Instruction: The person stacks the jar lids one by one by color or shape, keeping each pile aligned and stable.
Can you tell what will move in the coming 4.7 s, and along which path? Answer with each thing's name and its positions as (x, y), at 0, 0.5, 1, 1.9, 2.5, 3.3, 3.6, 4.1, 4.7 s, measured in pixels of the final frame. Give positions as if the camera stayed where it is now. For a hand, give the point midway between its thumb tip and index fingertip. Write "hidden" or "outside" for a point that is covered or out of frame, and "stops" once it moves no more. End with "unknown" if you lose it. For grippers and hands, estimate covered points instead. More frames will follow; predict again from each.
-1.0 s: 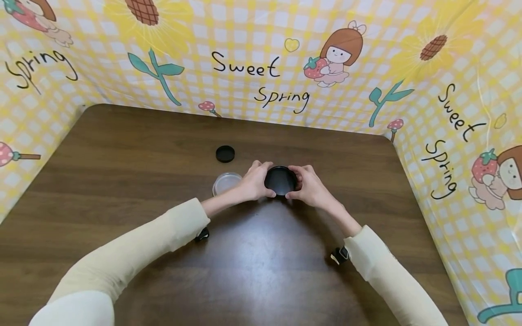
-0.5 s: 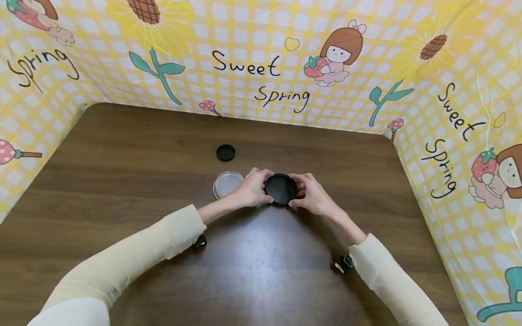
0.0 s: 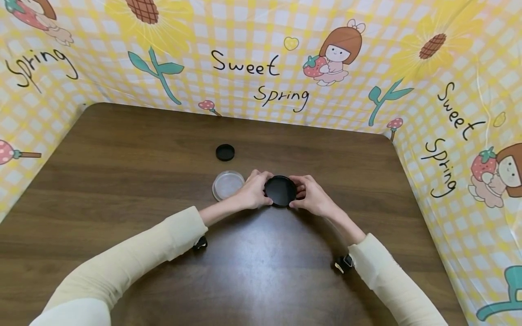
left hand: (264, 189) (264, 190) (264, 190) (263, 186) (236, 164) (208, 154) (210, 152) (214, 152) (216, 151)
right hand: (281, 191) (280, 192) (280, 192) (280, 189) (263, 175) (233, 158) (229, 155) (224, 151) (224, 151)

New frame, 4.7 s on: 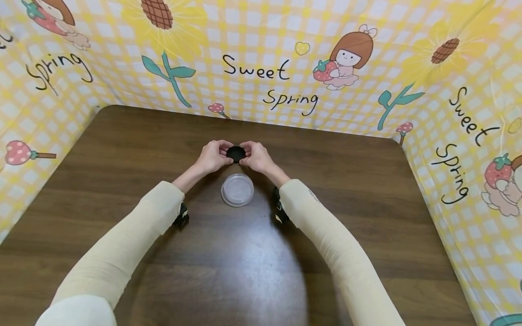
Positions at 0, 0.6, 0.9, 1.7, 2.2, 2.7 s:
small black jar lid: (236, 154) (235, 153) (238, 154) (257, 161) (281, 178) (289, 190)
left hand: (225, 153) (224, 153) (227, 154) (245, 161) (269, 178) (277, 189)
right hand: (233, 154) (231, 153) (234, 153) (252, 161) (275, 178) (284, 190)

